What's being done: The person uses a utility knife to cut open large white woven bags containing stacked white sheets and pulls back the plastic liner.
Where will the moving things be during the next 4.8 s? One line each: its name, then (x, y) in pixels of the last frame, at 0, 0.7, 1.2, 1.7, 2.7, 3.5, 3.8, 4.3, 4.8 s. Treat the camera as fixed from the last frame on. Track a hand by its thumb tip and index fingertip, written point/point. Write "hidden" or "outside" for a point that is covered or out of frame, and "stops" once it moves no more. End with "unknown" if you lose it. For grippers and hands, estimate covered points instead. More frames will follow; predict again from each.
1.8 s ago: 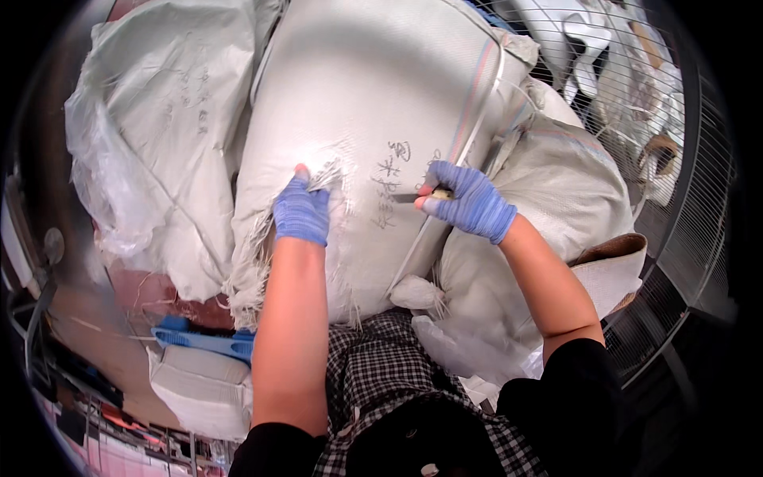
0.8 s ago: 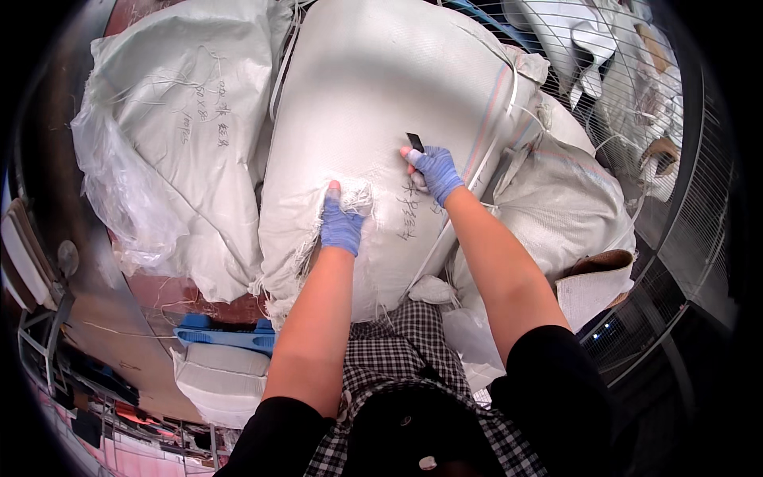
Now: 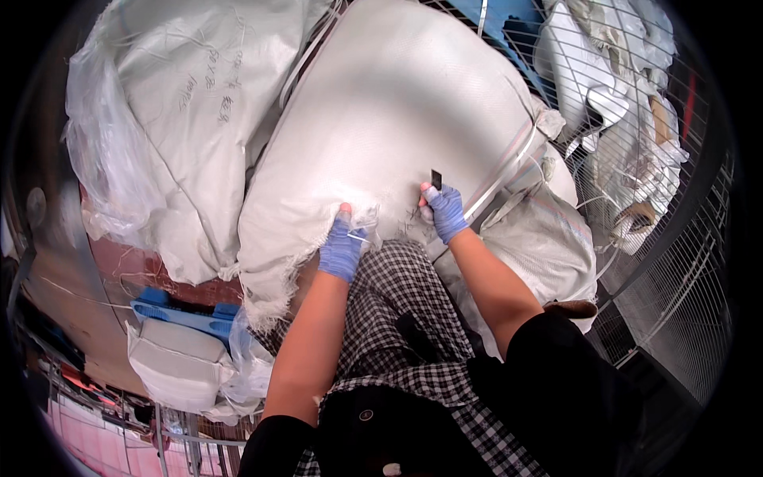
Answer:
utility knife: (436, 184) (405, 230) (419, 208) (437, 181) (465, 180) (494, 123) (490, 126) (474, 127) (475, 126)
large white woven bag: (381, 149) (376, 159) (375, 161) (365, 165) (369, 162) (345, 173) (367, 162) (392, 152) (394, 153)
left hand: (340, 206)/(358, 205) (355, 195)/(386, 203) (355, 200)/(376, 207) (353, 194)/(359, 216) (340, 198)/(350, 215) (387, 171)/(378, 179) (386, 209)/(381, 199) (361, 201)/(368, 204) (369, 197)/(374, 202)
right hand: (423, 186)/(424, 203) (401, 236)/(419, 221) (416, 211)/(434, 200) (424, 198)/(445, 192) (453, 186)/(470, 185) (493, 118)/(490, 135) (487, 127)/(478, 135) (472, 133)/(469, 152) (474, 131)/(470, 151)

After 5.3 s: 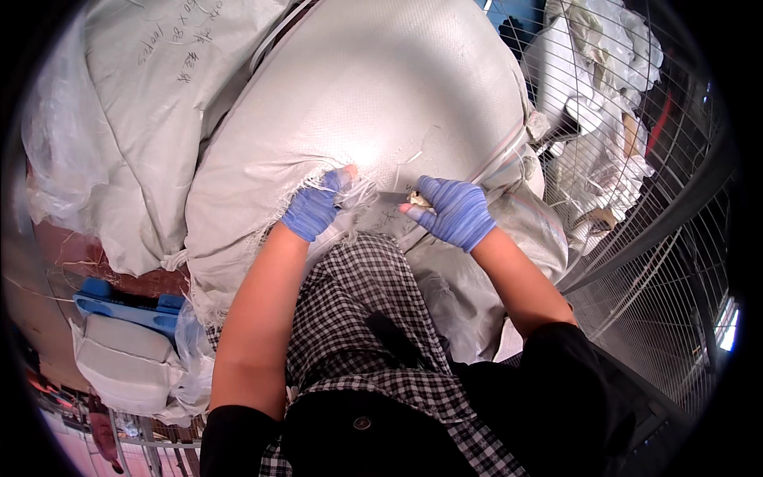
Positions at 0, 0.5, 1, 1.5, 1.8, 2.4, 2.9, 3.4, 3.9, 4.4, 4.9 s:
utility knife: (407, 199) (452, 149) (462, 148) (465, 154) (430, 158) (484, 141) (492, 133) (489, 92) (477, 92) (467, 138) (430, 142)
large white woven bag: (364, 131) (355, 132) (355, 128) (351, 128) (351, 125) (356, 127) (358, 126) (372, 120) (393, 114) (382, 114) (370, 112)
left hand: (349, 171)/(358, 178) (355, 171)/(363, 183) (353, 171)/(368, 182) (353, 169)/(363, 180) (353, 169)/(365, 181) (347, 171)/(361, 183) (339, 169)/(365, 176) (344, 157)/(360, 163) (346, 137)/(351, 147) (345, 146)/(361, 153) (359, 143)/(371, 150)
right hand: (405, 208)/(426, 190) (440, 162)/(465, 160) (451, 155)/(473, 157) (451, 159)/(479, 160) (429, 157)/(456, 154) (468, 145)/(489, 147) (491, 133)/(505, 135) (499, 84)/(481, 110) (490, 83)/(474, 112) (471, 131)/(467, 145) (426, 148)/(459, 142)

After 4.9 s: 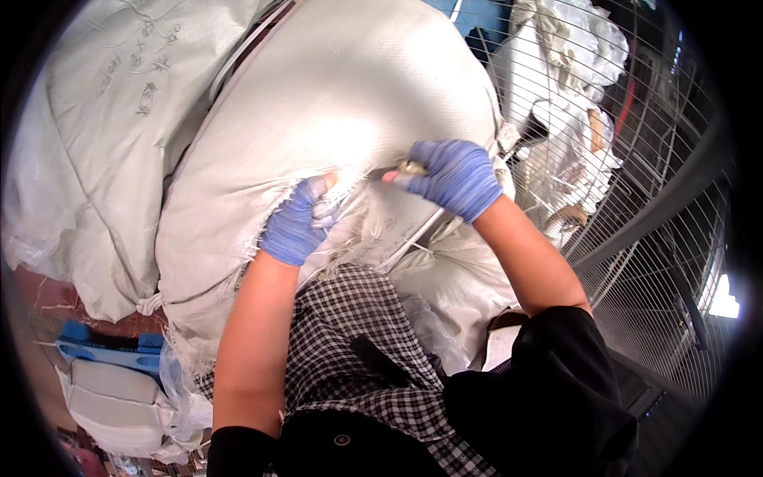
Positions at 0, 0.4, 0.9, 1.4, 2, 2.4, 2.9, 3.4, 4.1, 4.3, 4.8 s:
utility knife: (398, 169) (405, 165) (471, 106) (489, 104) (495, 128) (513, 100) (478, 85) (469, 86) (399, 160) (462, 109) (492, 90)
large white woven bag: (334, 143) (330, 141) (326, 142) (327, 138) (325, 138) (333, 134) (345, 130) (352, 129) (340, 133) stops
left hand: (325, 177)/(338, 183) (325, 179)/(337, 185) (313, 179)/(322, 191) (312, 181)/(314, 197) (309, 183)/(328, 194) (307, 183)/(323, 195) (319, 168)/(323, 176) (306, 121)/(311, 133) (323, 135)/(339, 140) (315, 133)/(328, 139) (307, 132)/(340, 140)
right hand: (396, 176)/(428, 165) (404, 173)/(437, 167) (458, 117)/(479, 123) (472, 121)/(495, 128) (485, 132)/(509, 141) (507, 103)/(523, 117) (474, 83)/(469, 114) (466, 83)/(459, 113) (398, 171)/(432, 158) (449, 121)/(481, 128) (481, 101)/(502, 109)

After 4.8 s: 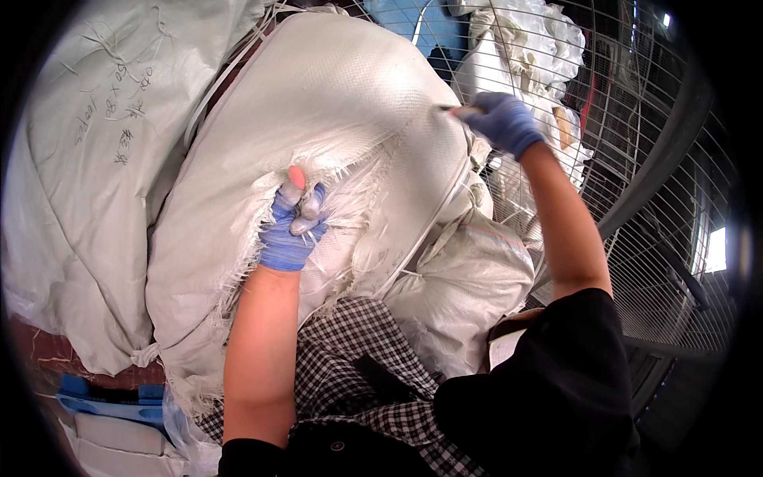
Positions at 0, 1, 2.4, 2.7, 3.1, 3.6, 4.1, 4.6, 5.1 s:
utility knife: (459, 110) (434, 101) (494, 85) (411, 144) (434, 114) (428, 114) (426, 119) (408, 139) (482, 135)
large white woven bag: (316, 167) (335, 151) (364, 167) (357, 159) (363, 151) (363, 149) (365, 141) (351, 142) (344, 150)
left hand: (288, 172)/(320, 178) (287, 171)/(308, 171) (279, 136)/(275, 148) (322, 141)/(325, 161) (334, 91)/(339, 109) (331, 123)/(324, 138) (323, 100)/(324, 110) (322, 110)/(328, 116) (329, 116)/(337, 125)
right hand: (450, 123)/(470, 127) (423, 103)/(433, 112) (478, 89)/(486, 103) (413, 150)/(428, 154) (439, 117)/(424, 143) (439, 116)/(424, 144) (437, 118)/(423, 147) (410, 146)/(421, 142) (476, 136)/(474, 149)

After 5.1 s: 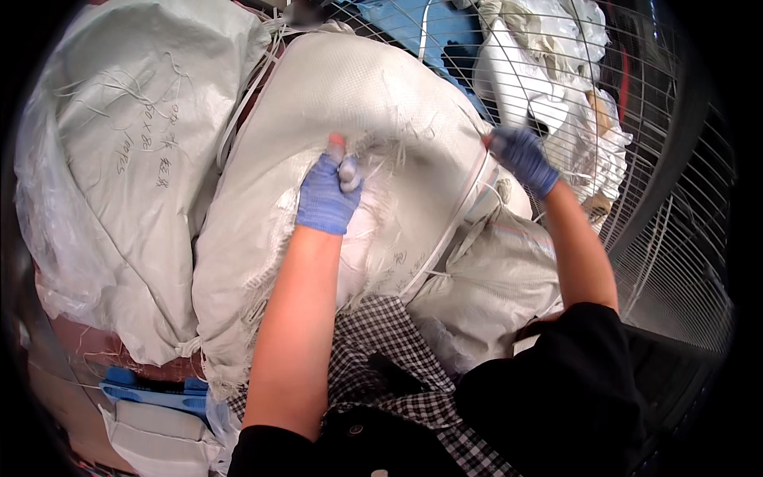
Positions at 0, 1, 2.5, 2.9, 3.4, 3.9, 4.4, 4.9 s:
utility knife: (486, 138) (402, 237) (375, 357) (372, 345) (376, 331) (373, 319) (366, 338) (367, 378)
large white woven bag: (352, 167) (357, 278) (377, 246) (377, 256) (392, 287) (385, 290) stops
clear plastic liner: (358, 238) (358, 238) (304, 327) (311, 334) (336, 351) (357, 345) (356, 354) (383, 379)
left hand: (332, 140)/(340, 147) (203, 315)/(192, 306) (355, 312)/(352, 305) (353, 308)/(352, 308) (361, 325)/(364, 322) (358, 319)/(344, 308) (363, 326)/(354, 318) (380, 347)/(376, 347)
right hand: (477, 141)/(483, 153) (382, 236)/(379, 254) (367, 358)/(374, 355) (367, 349)/(370, 343) (368, 337)/(373, 324) (371, 327)/(371, 313) (370, 349)/(370, 344) (371, 376)/(371, 373)

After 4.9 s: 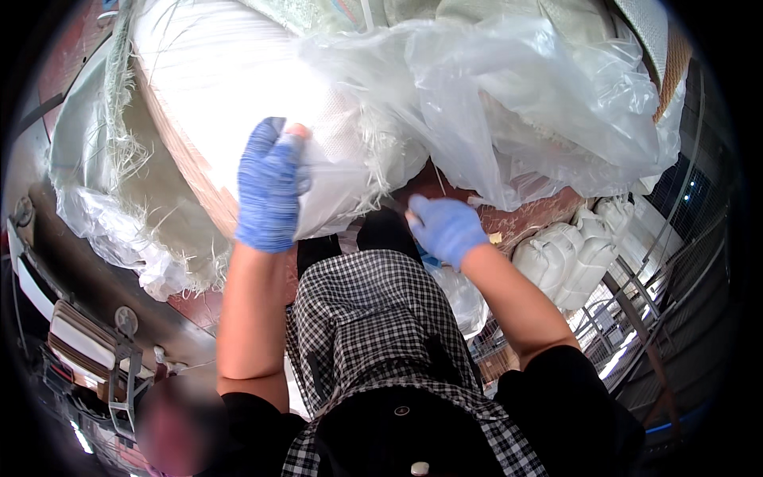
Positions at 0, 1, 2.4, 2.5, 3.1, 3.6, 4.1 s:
utility knife: (408, 211) (380, 314) (346, 293) (324, 308) (374, 251) (380, 232) (393, 225)
clear plastic liner: (324, 185) (323, 272) (258, 277) (260, 252) (255, 270) (229, 284) (229, 284)
stack of white sheets: (227, 101) (227, 101) (227, 101) (227, 101) (227, 101) (261, 152) (254, 160)
left hand: (303, 131)/(306, 135) (306, 329)/(290, 319) (232, 343)/(228, 325) (232, 323)/(221, 299) (229, 238)/(227, 234) (294, 212)/(263, 217) (298, 219)/(245, 230)
right hand: (407, 205)/(417, 203) (374, 323)/(368, 297) (338, 310)/(343, 292) (323, 320)/(320, 300) (359, 262)/(372, 241) (357, 242)/(368, 240) (369, 235)/(376, 231)

